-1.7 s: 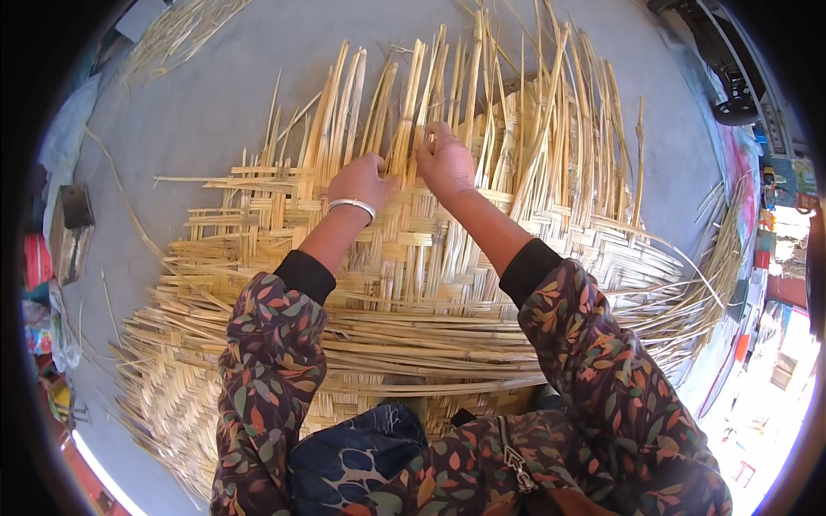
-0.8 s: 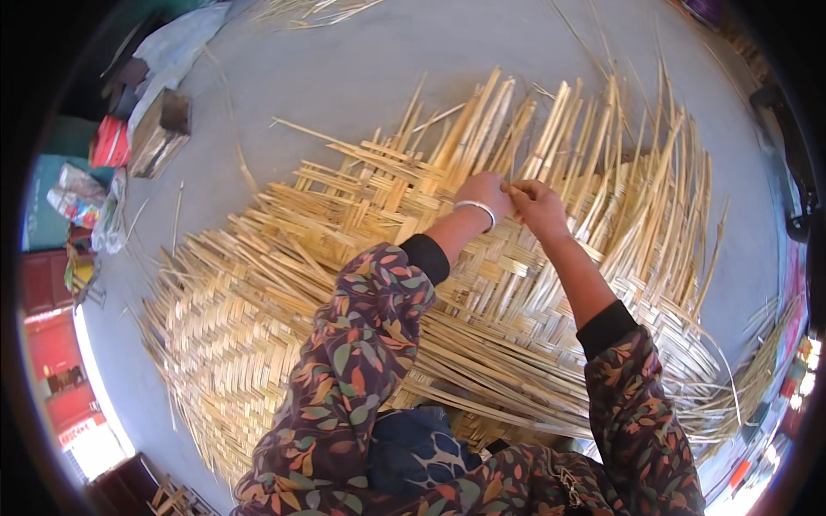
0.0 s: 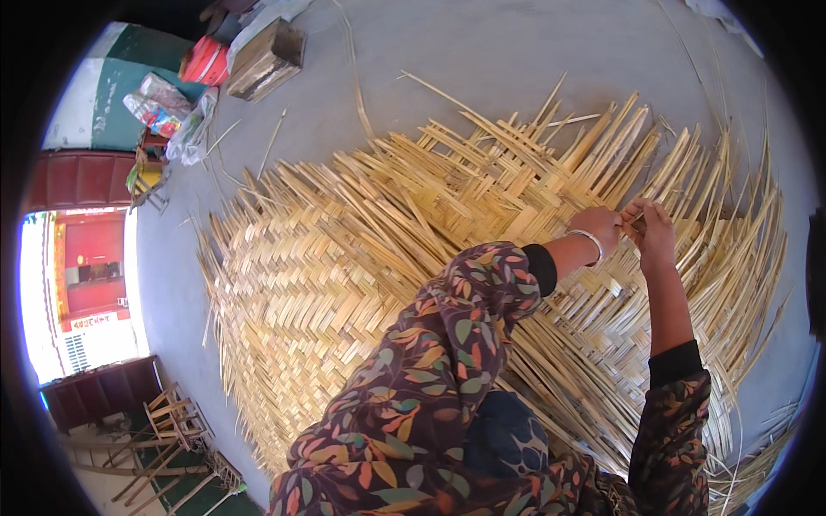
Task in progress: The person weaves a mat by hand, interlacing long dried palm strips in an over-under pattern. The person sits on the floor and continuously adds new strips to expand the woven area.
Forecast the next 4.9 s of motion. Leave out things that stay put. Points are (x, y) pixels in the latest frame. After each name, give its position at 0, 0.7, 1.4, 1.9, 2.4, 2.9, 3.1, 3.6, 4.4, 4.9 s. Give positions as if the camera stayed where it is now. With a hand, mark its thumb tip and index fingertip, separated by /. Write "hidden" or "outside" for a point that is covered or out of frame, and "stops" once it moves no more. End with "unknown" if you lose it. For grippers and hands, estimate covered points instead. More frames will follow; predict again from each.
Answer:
pale palm strip with a thin split tip: hidden hidden hidden (708, 183) (741, 207) (749, 191) (779, 191) hidden hidden hidden
left hand: (618, 228)/(615, 232) (600, 224)/(602, 214) (585, 226)/(589, 202) (681, 231)/(678, 212) (705, 245)/(700, 233) (735, 218)/(728, 217) (766, 212)/(759, 208) unknown
right hand: (646, 203)/(636, 202) (625, 211)/(622, 219) (677, 394)/(681, 386) (661, 381)/(660, 377) (659, 388)/(659, 385) (660, 392)/(660, 388) (659, 387)/(659, 383) (718, 372)/(716, 361) unknown

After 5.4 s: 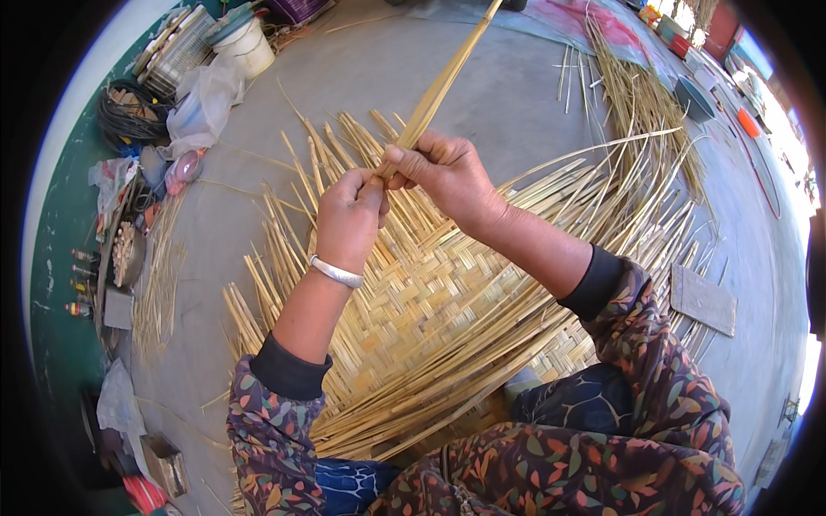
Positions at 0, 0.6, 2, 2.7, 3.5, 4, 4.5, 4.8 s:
pale palm strip with a thin split tip: (439, 88) (343, 158) (278, 261) (254, 309) (283, 276) (281, 281) (286, 279) (297, 272)
left hand: (376, 177)/(388, 183) (320, 190)/(295, 164) (316, 279)/(308, 287) (234, 307)/(235, 307) (308, 360)/(301, 364) (307, 360)/(300, 364) (306, 360)/(302, 362) (305, 363)/(304, 356)
right hand: (390, 152)/(392, 169) (380, 280)/(406, 285) (413, 347)/(434, 348) (412, 331)/(421, 333) (301, 342)/(310, 341) stops

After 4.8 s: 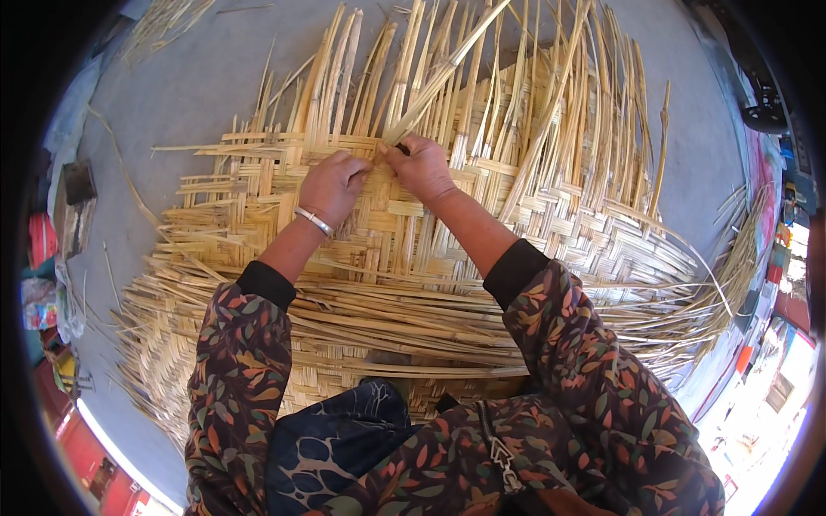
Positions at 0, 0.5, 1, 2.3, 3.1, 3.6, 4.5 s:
pale palm strip with a thin split tip: (445, 71) (442, 68) (393, 66) (395, 57) hidden hidden hidden
long flat palm strip: (635, 214) (635, 214) (635, 214) (635, 214) (645, 210) (658, 220) (626, 183)
left hand: (360, 177)/(366, 169) (363, 181)/(368, 169) (362, 174)/(362, 165) (377, 138)/(365, 131) (451, 227)/(443, 216) (452, 236)/(444, 226) (694, 256)/(706, 243)
right hand: (380, 151)/(394, 159) (379, 150)/(396, 162) (372, 157)/(381, 158) (589, 282)/(585, 281) (678, 225)/(673, 224) (707, 259)/(705, 254) (683, 270)/(692, 267)

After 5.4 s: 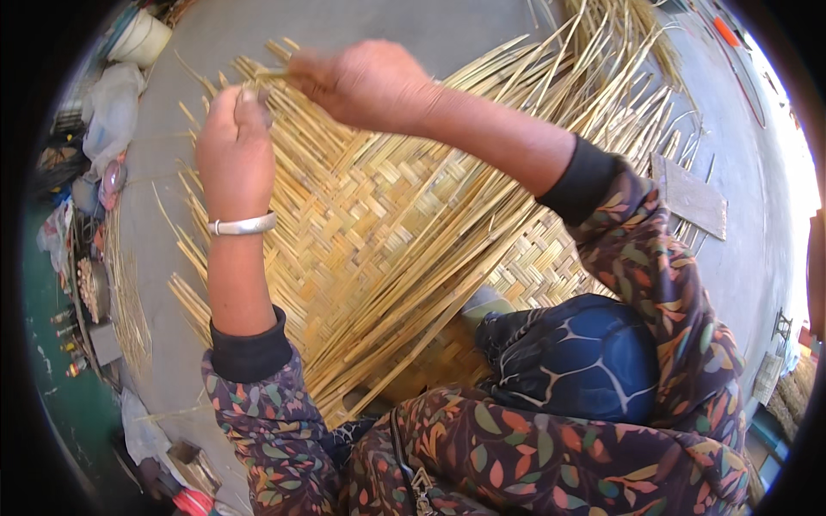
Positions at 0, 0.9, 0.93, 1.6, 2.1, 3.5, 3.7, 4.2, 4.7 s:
long flat palm strip: (277, 77) (426, 75) (428, 75) (341, 61) (280, 86) (267, 85) (294, 63) (383, 64) (409, 84)
left hand: (250, 95)/(262, 96) (349, 162)/(338, 154) (352, 161)/(341, 155) (348, 153)/(338, 167) (337, 157)/(332, 174) (338, 161)/(336, 174) (343, 159)/(339, 169) (348, 158)/(343, 164) (358, 180)/(345, 167)
right hand: (301, 88)/(306, 85) (544, 17)/(525, 18) (542, 20)/(523, 22) (350, 86)/(350, 85) (328, 102)/(345, 96) (302, 83)/(302, 82) (303, 83)/(304, 84) (389, 60)/(387, 59) (421, 90)/(417, 88)

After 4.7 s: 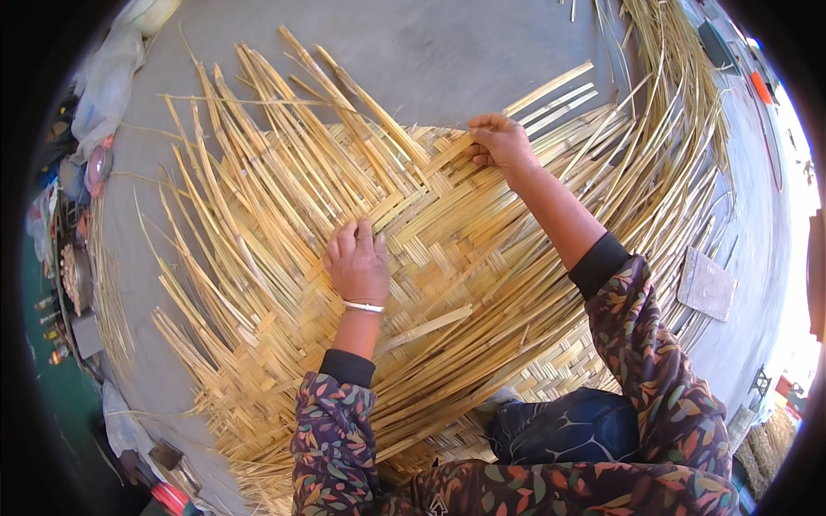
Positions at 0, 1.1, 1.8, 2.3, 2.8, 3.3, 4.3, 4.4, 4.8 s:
long flat palm strip: (469, 139) (493, 130) stops
long tapering palm strip: (413, 334) (413, 334) (268, 405) (270, 326) (242, 290) (259, 233) (223, 241) (217, 244) (232, 237)
left hand: (379, 239)/(365, 221) (399, 292)/(380, 268) (363, 331)/(341, 327) (237, 328)/(228, 325) (259, 294)/(262, 303) (282, 287)/(275, 291) (259, 272)/(264, 272) (254, 272)/(260, 271) (245, 255)/(255, 254)
right hand: (472, 135)/(467, 130) (442, 278)/(429, 263) (442, 285)/(441, 284) (475, 225)/(460, 217) (427, 149)/(401, 118) (310, 209)/(300, 196) (287, 220)/(298, 204) (284, 223)/(291, 209) (272, 220)/(281, 212)

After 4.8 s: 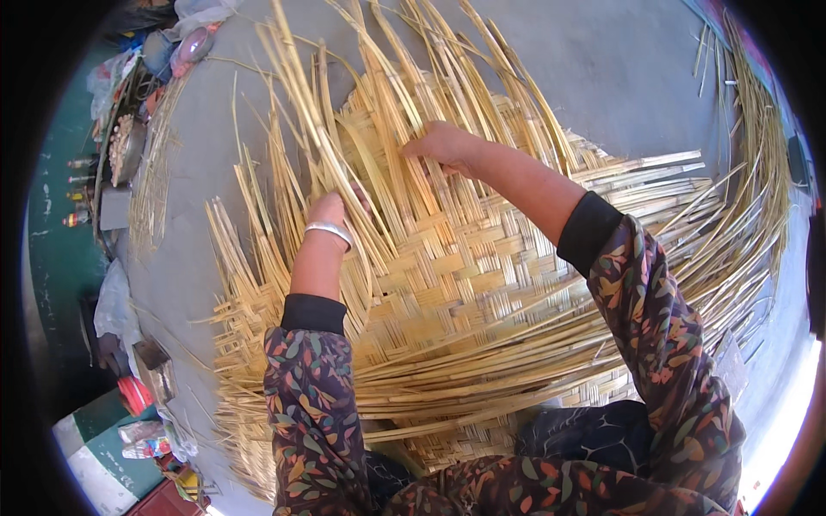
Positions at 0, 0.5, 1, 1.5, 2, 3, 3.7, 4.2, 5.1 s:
long tapering palm strip: (361, 152) (347, 137) (329, 136) (346, 111) (339, 130) (439, 119) (498, 183) (499, 180) (508, 175)
left hand: (349, 180)/(358, 183) (350, 168)/(366, 163) (340, 173)/(359, 167) (373, 173)/(382, 169) (377, 190)/(387, 182) (364, 193)/(364, 192) (353, 240)/(338, 245) (348, 242)/(334, 248) (484, 187)/(468, 191)
right hand: (401, 156)/(406, 153) (390, 96)/(375, 122) (363, 110)/(352, 135) (370, 105)/(356, 127) (356, 86)/(344, 86) (458, 94)/(456, 98) (543, 162)/(541, 168) (537, 161)/(535, 164) (545, 157)/(543, 157)

